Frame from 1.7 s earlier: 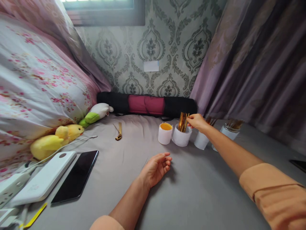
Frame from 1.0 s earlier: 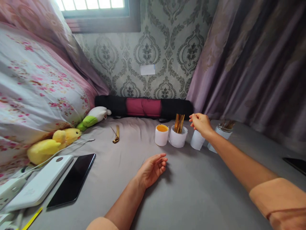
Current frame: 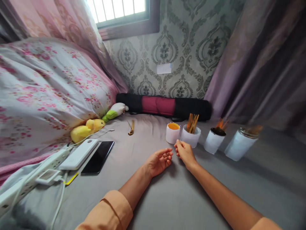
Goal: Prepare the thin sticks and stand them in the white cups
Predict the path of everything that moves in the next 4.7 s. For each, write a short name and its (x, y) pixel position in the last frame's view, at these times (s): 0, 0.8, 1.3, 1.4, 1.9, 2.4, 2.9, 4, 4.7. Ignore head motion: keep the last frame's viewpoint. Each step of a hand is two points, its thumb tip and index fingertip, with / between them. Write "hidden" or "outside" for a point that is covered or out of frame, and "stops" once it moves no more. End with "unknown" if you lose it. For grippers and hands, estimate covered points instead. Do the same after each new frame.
thin gold stick: (130, 127) (130, 127) (130, 126) (130, 126) (130, 125) (130, 125) (137, 126) stops
left hand: (169, 150)/(171, 150) (157, 140)/(157, 140) unknown

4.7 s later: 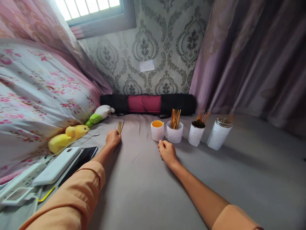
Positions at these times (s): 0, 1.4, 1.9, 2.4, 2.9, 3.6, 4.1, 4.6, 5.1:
thin gold stick: (121, 128) (122, 127) (123, 127) (126, 129) (129, 131) (133, 133) (132, 138) (136, 133) (145, 132)
left hand: (120, 135)/(119, 135) (122, 133)/(120, 134) (125, 131)/(124, 132) unknown

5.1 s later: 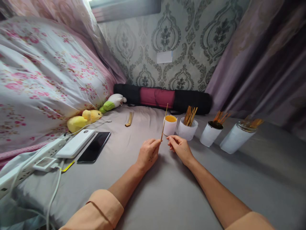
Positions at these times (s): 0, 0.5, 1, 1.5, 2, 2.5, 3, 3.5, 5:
thin gold stick: (164, 124) (169, 128) (169, 137) (172, 134) (173, 136) (174, 137) (174, 137) (173, 133) (175, 108)
left hand: (160, 145)/(164, 142) (159, 146)/(164, 143) (159, 147)/(164, 143) (159, 148)/(163, 146) (165, 149)/(168, 148) (166, 147)/(169, 147) (166, 148)/(168, 146) (165, 146)/(167, 145) (155, 142)/(159, 141)
right hand: (170, 137)/(167, 139) (171, 138)/(167, 137) (173, 138)/(168, 135) (171, 136)/(168, 135) (172, 133)/(169, 135) (174, 133)/(171, 135) (174, 132)/(170, 134) (181, 112)/(179, 117) (181, 90)/(180, 94)

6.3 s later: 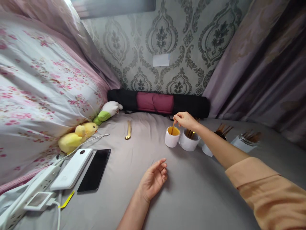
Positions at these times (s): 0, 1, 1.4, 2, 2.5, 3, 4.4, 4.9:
left hand: (161, 162)/(165, 160) (160, 161)/(164, 159) (160, 161)/(164, 158) (161, 163)/(164, 160) (162, 163)/(163, 163) (162, 163)/(164, 163) (129, 135)/(130, 134) (129, 135)/(129, 134)
right hand: (174, 116)/(173, 120) (176, 112)/(175, 118) (181, 109)/(180, 115) (190, 117)/(189, 126) (174, 146)/(173, 154) (173, 152)/(171, 160) stops

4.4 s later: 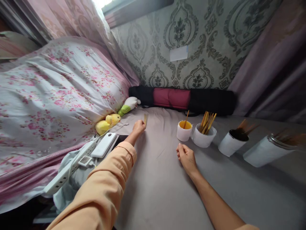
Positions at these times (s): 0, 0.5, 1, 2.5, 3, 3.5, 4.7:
thin gold stick: hidden hidden hidden hidden (146, 121) hidden (152, 125)

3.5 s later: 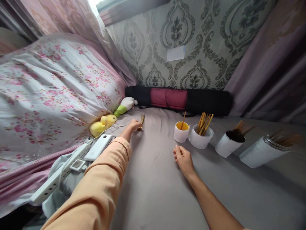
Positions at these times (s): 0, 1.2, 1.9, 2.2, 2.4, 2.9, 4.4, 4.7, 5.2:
thin gold stick: hidden (149, 126) (159, 133) (161, 135) (161, 136) (165, 133) (179, 142) stops
right hand: (176, 146)/(174, 154) (176, 146)/(174, 154) (178, 145)/(174, 149) (179, 144)/(174, 146) (178, 144)/(174, 146) (178, 145)/(173, 144) (179, 145)/(176, 143) stops

